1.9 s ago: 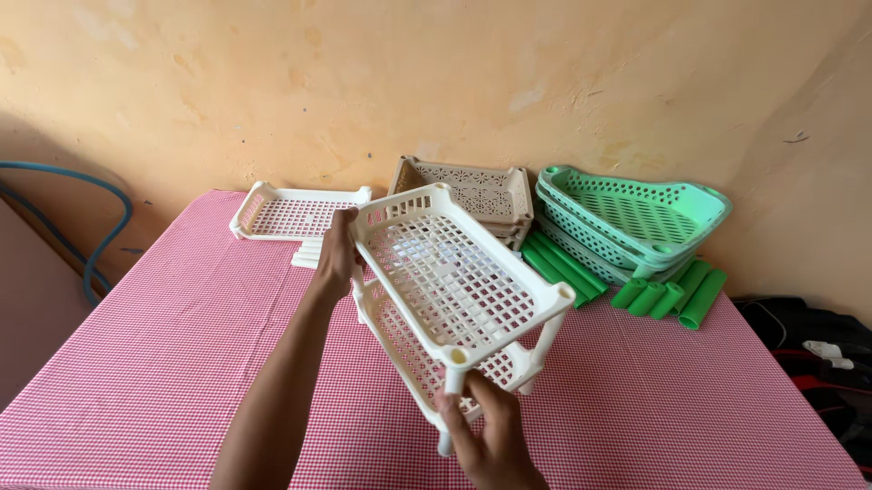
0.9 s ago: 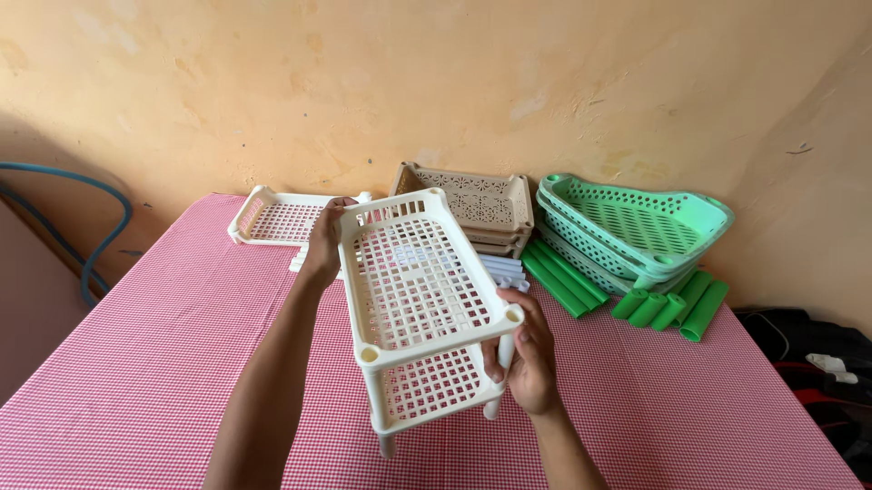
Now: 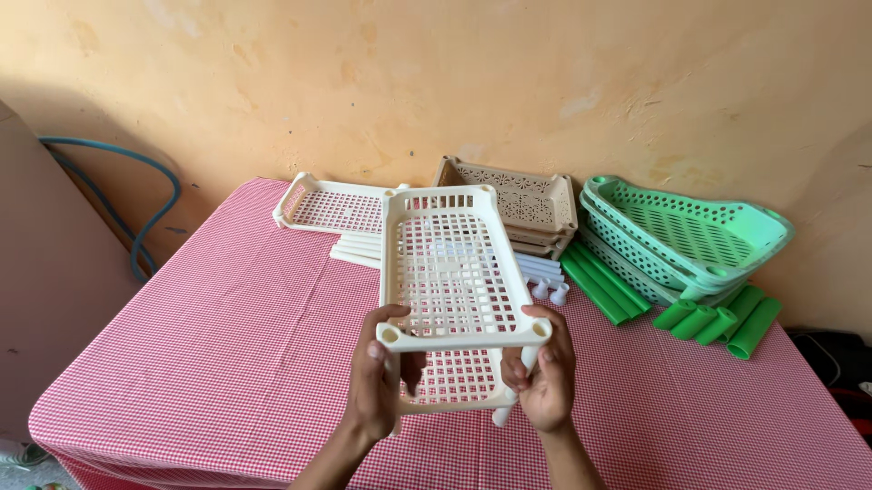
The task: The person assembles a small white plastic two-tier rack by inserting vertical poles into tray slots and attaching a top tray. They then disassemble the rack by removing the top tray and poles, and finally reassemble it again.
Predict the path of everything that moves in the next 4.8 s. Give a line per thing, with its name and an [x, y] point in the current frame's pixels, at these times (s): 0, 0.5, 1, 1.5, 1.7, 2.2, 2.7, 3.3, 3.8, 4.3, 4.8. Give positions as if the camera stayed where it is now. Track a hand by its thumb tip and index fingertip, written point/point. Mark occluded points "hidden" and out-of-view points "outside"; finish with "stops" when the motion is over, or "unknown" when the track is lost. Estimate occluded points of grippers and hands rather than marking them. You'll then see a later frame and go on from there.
white perforated plastic tray: [452, 276] [447, 225] [447, 214] [448, 215] [449, 218] [453, 282] [463, 250] [465, 273] [425, 279] [412, 280] [413, 278]
white rack base with four poles: [447, 357] [444, 322] [454, 316] [458, 325] [458, 330] [461, 374] [466, 330] [445, 330] [440, 344] [431, 351] [430, 354]
left hand: [378, 339]/[409, 309] [382, 251]/[406, 253] [381, 241]/[403, 248] [378, 248]/[369, 219] [374, 258]/[383, 232] [297, 296]/[356, 291] [282, 228]/[288, 210] [505, 396]/[474, 332] [401, 372]/[393, 342] [375, 370]/[363, 327] [372, 370]/[362, 329]
right hand: [547, 343]/[519, 315] [542, 249]/[514, 238] [537, 239]/[508, 228] [538, 248]/[524, 209] [556, 258]/[538, 215] [573, 265]/[556, 251] [576, 330]/[554, 328] [490, 403]/[478, 380] [544, 356]/[541, 331] [515, 332]/[490, 303] [514, 330]/[487, 305]

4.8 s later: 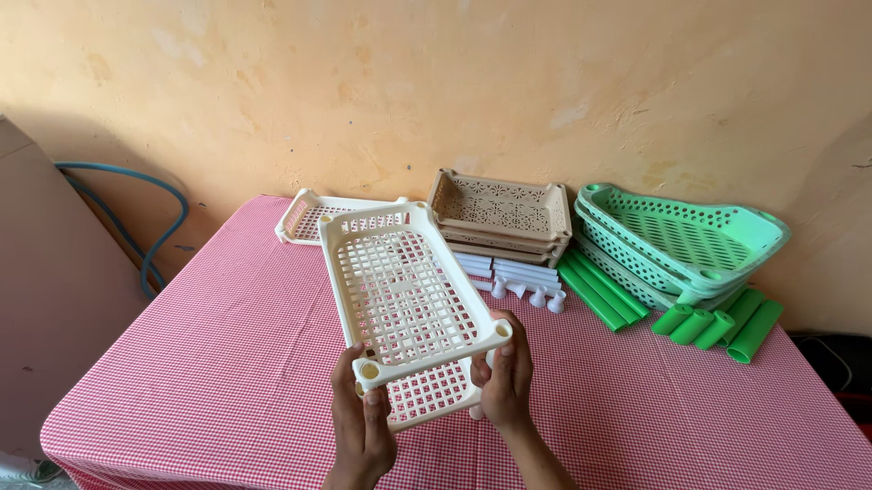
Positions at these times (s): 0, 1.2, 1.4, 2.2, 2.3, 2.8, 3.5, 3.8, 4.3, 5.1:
white perforated plastic tray: [406, 293] [410, 276] [414, 263] [615, 283] [624, 276] [544, 189] [471, 210] [488, 183] [446, 197] [380, 155]
white rack base with four poles: [409, 365] [406, 341] stops
left hand: [368, 384]/[358, 344] [369, 381]/[363, 343] [383, 376]/[363, 334] [503, 413]/[522, 402] [490, 390]/[506, 387] [410, 312]/[421, 269] [395, 225]/[408, 218] [396, 213]/[395, 210] [327, 177]/[331, 134] [282, 166]/[281, 160]
right hand: [506, 340]/[479, 317] [522, 345]/[499, 318] [512, 348]/[497, 321] [517, 297]/[521, 266] [524, 296]/[527, 269] [563, 322]/[562, 301] [560, 166]/[562, 210] [524, 228]/[515, 237] [624, 245]/[555, 240] [570, 244]/[543, 212]

